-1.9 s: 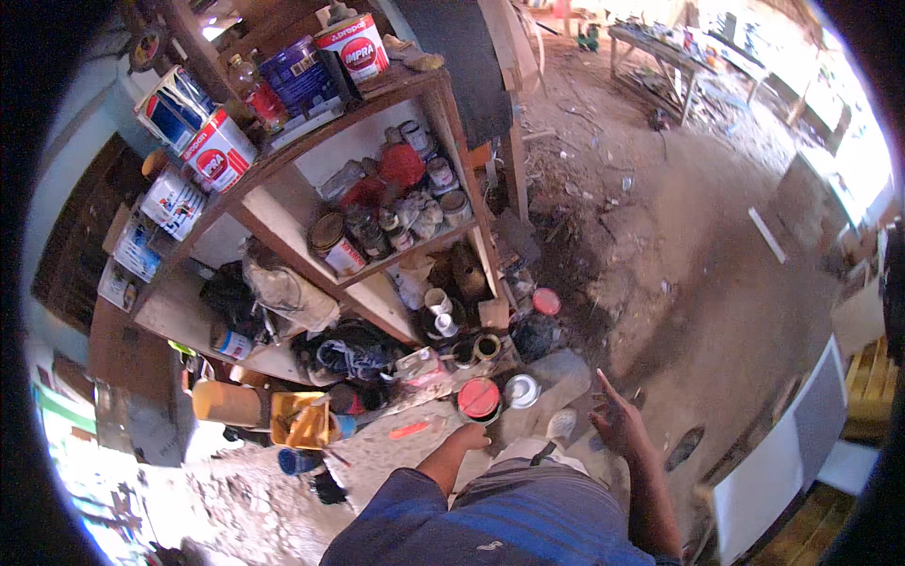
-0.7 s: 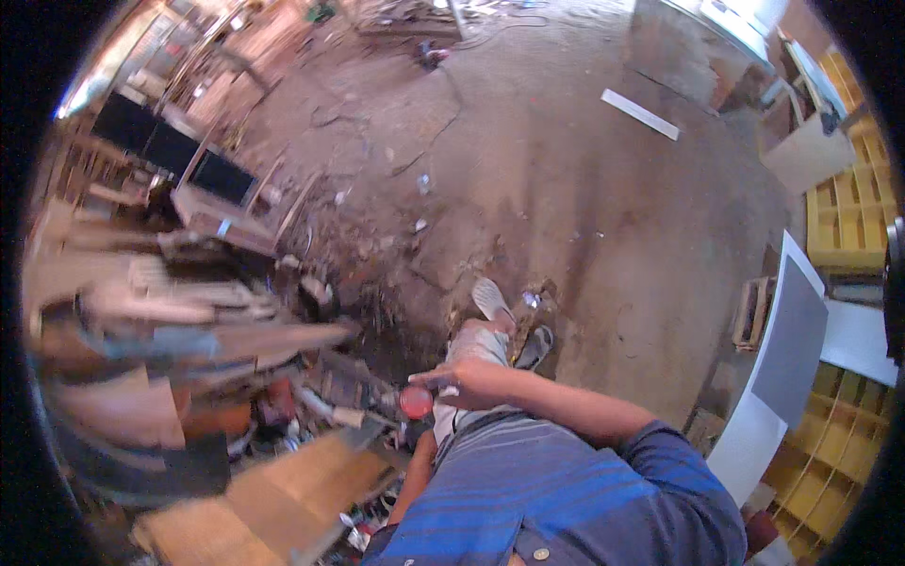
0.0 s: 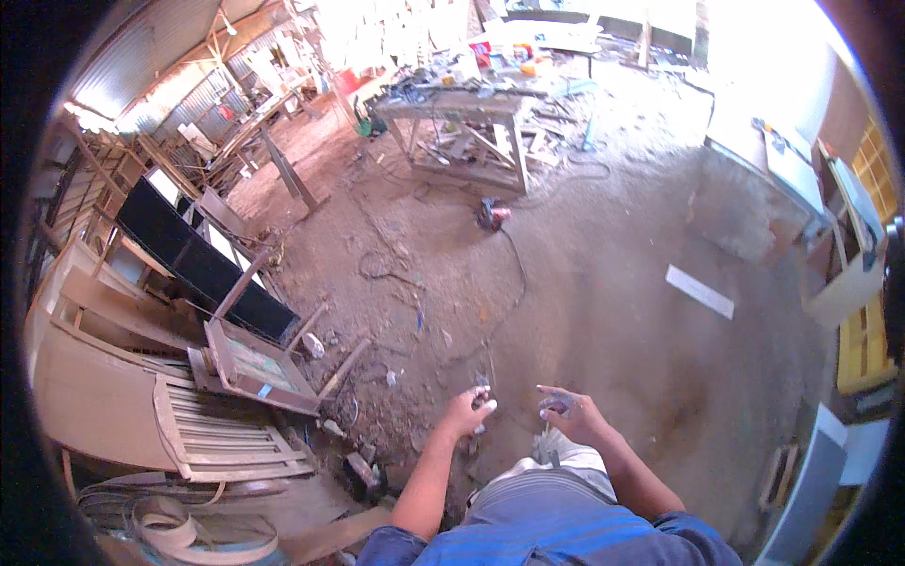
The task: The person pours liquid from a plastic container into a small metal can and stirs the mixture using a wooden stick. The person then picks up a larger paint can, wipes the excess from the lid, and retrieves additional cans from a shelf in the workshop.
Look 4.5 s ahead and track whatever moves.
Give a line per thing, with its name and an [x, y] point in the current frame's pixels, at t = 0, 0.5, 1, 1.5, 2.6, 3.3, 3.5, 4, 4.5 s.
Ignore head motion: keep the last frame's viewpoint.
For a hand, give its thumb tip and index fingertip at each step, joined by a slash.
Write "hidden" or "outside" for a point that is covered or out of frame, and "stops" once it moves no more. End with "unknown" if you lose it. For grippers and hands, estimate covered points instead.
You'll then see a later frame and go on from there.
white plastic jerrycan: hidden [466, 68] [466, 68] [466, 68] [466, 68] [459, 58] [433, 61] [400, 70] [398, 69]
left hand: [494, 404]/[484, 392] [437, 420]/[433, 415] [391, 286]/[386, 292] [366, 215]/[363, 220] [384, 118]/[387, 116] [402, 100]/[407, 91] [412, 88]/[419, 82] [407, 85]/[407, 85] [408, 86]/[409, 86]
right hand: [544, 413]/[541, 386] [446, 252]/[433, 237] [418, 192]/[416, 186] [406, 133]/[408, 132] [469, 79]/[489, 66] [466, 70]/[481, 54] [439, 72]/[454, 52] [400, 82]/[413, 69] [400, 81]/[409, 71]

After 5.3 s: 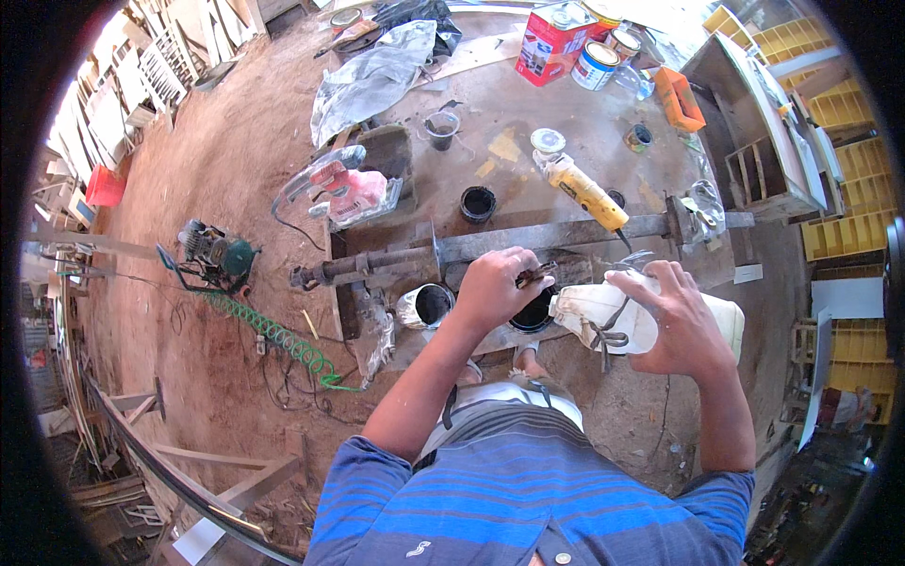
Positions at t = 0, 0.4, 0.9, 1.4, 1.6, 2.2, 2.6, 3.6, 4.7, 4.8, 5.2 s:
white plastic jerrycan: [636, 321] [638, 318] [643, 318] [636, 320] [627, 322] [652, 142] [638, 129] stops
Top Color can of black paint: [530, 308] [530, 308] [530, 308] [530, 308] [530, 308] [530, 308] [515, 307] [497, 277] stops
wooden stirring stick: [533, 276] [535, 274] [529, 273] [519, 267] [508, 268] [509, 277] [509, 277] [534, 302] [523, 301] [524, 297] [529, 290]
left hand: [548, 283]/[530, 274] [551, 282]/[531, 271] [543, 280]/[526, 270] [536, 276]/[519, 268] [525, 276]/[510, 266] [505, 321]/[469, 286] [532, 333]/[482, 289] [495, 299]/[467, 253] [484, 302]/[461, 252] stops
right hand: [637, 351]/[615, 276] [635, 349]/[612, 275] [617, 352]/[593, 278] [616, 352]/[605, 276] [629, 351]/[638, 274] [644, 171]/[689, 146] [635, 164]/[680, 146] [535, 306]/[539, 294] [526, 313]/[528, 304] [525, 303]/[527, 298] [536, 293]/[536, 285]

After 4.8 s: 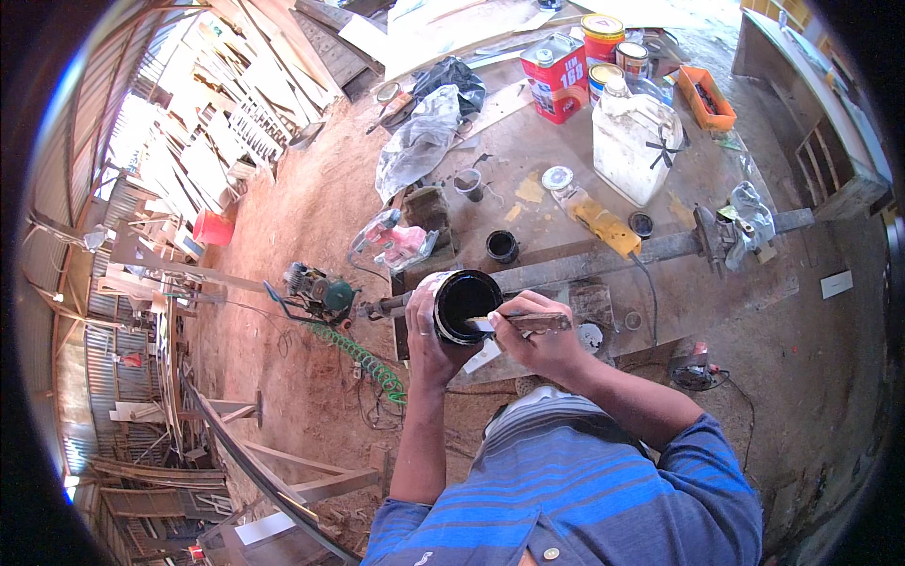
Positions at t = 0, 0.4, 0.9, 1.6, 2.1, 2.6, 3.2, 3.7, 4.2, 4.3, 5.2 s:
Top Color can of black paint: [462, 306] [462, 307] [463, 310] [464, 309] [459, 309] [403, 342] [350, 406] [408, 344] [470, 313] [477, 309] [499, 310]
wooden stirring stick: [515, 324] [517, 318] [514, 328] [527, 320] [520, 325] [480, 291] [428, 292] [474, 333] [524, 304] [530, 309] [555, 293]
left hand: [484, 328]/[439, 287] [485, 329]/[439, 286] [488, 334]/[441, 286] [488, 334]/[449, 288] [486, 333]/[442, 287] [443, 364]/[373, 322] [412, 411]/[319, 386] [444, 359]/[384, 325] [492, 338]/[453, 287] [496, 335]/[460, 282] [513, 337]/[486, 278]
right hand: [491, 326]/[496, 323] [499, 318]/[501, 312] [497, 339]/[493, 327] [511, 324]/[509, 315] [506, 334]/[499, 324] [480, 271]/[479, 278] [419, 282]/[418, 279] [451, 353]/[449, 347] [499, 315]/[498, 310] [506, 318]/[508, 312] [535, 298]/[538, 292]

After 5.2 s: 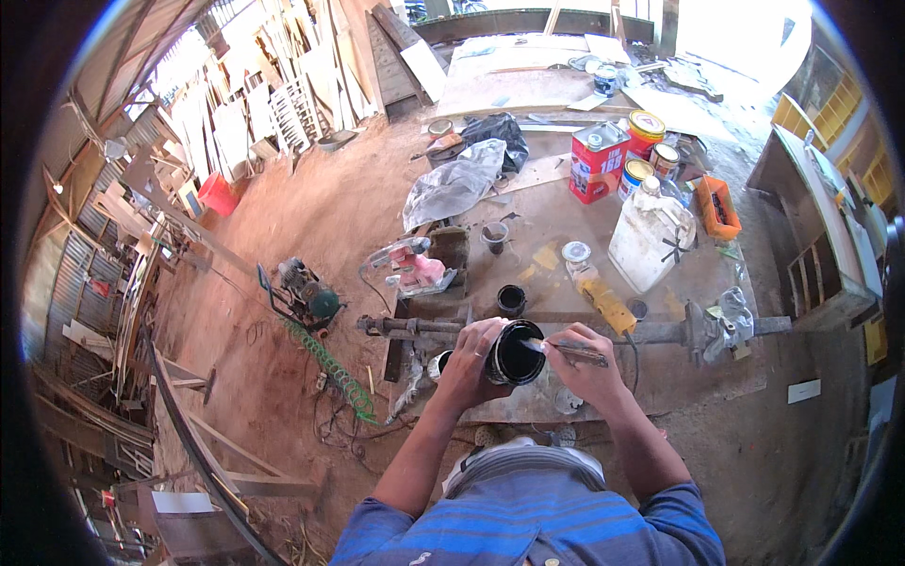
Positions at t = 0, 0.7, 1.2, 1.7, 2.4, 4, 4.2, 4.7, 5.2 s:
Top Color can of black paint: [512, 352] [519, 350] [520, 350] [521, 348] [519, 345] [423, 390] [412, 407] [397, 427] [413, 402]
wooden stirring stick: [560, 350] [563, 365] [566, 365] [567, 359] [562, 366] [469, 356] [444, 371] [423, 390] [449, 377]
left hand: [510, 381]/[504, 322] [514, 379]/[512, 320] [517, 378]/[513, 319] [517, 376]/[515, 316] [517, 374]/[514, 315] [442, 406]/[394, 371] [427, 417]/[381, 394] [427, 440]/[366, 417] [436, 419]/[382, 385]
right hand: [547, 348]/[550, 344] [549, 362]/[552, 358] [551, 360]/[554, 357] [554, 355]/[557, 349] [548, 363]/[551, 357] [454, 361]/[457, 358] [432, 378]/[436, 378] [411, 397]/[415, 395] [431, 382]/[437, 379]

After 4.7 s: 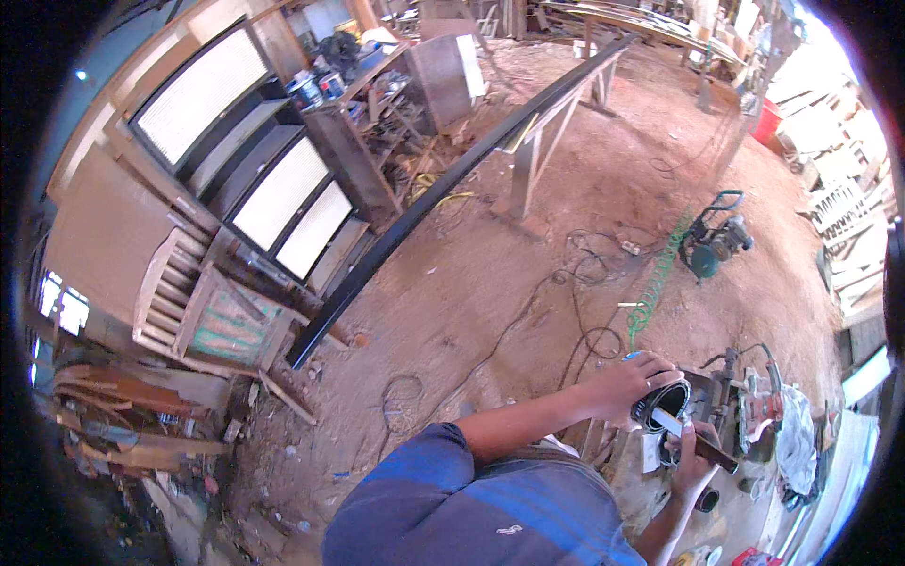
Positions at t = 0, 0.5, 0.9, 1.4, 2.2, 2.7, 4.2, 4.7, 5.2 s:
Top Color can of black paint: [660, 402] [677, 420] [688, 444] [692, 474] [690, 510] [694, 514] [708, 529] [694, 532] [648, 526]
wooden stirring stick: [692, 439] [696, 465] [696, 497] [690, 526] [680, 552] [675, 555] outside outside [646, 565]
left hand: [635, 424]/[681, 375] [649, 434]/[703, 395] [660, 455]/[717, 427] [664, 477]/[722, 460] [662, 501]/[721, 504] [664, 508]/[724, 512] [672, 525]/[747, 510] [659, 528]/[729, 520] [619, 519]/[677, 521]
right hand: [689, 426]/[687, 427] [696, 449]/[694, 451] [700, 481]/[700, 483] [695, 515]/[694, 515] [686, 542]/[683, 542] [682, 547]/[680, 547] outside outside [646, 548]/[658, 551]

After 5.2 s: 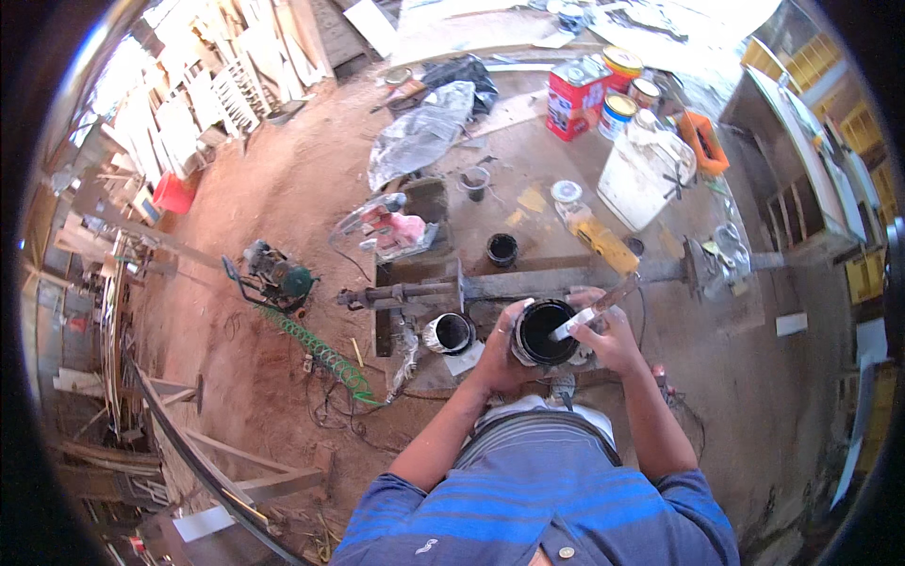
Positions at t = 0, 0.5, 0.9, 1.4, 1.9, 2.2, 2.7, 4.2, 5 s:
Top Color can of black paint: [544, 333] [567, 319] [592, 264] [624, 205] [612, 162] [602, 164] [582, 175] [575, 148] [569, 173]
wooden stirring stick: [593, 310] [629, 330] [639, 285] [662, 226] [656, 200] [669, 215] [648, 267] [578, 329] [545, 365]
clear plastic cup: [475, 183] [475, 183] [475, 183] [470, 189] [526, 204] [543, 229] [540, 260] [558, 237] [544, 256]
left hand: [546, 369]/[530, 301] [561, 360]/[564, 284] [579, 316]/[566, 228] [483, 195]/[450, 174] [552, 219]/[521, 190] [569, 251]/[539, 206] [573, 303]/[542, 231] [590, 286]/[564, 207] [585, 295]/[564, 211]
right hand: [571, 326]/[572, 302] [574, 331]/[583, 277] [598, 275]/[606, 230] [627, 213]/[635, 180] [612, 176]/[625, 135] [608, 185]/[620, 129] [582, 208]/[603, 137] [577, 210]/[574, 121] [559, 247]/[551, 188]

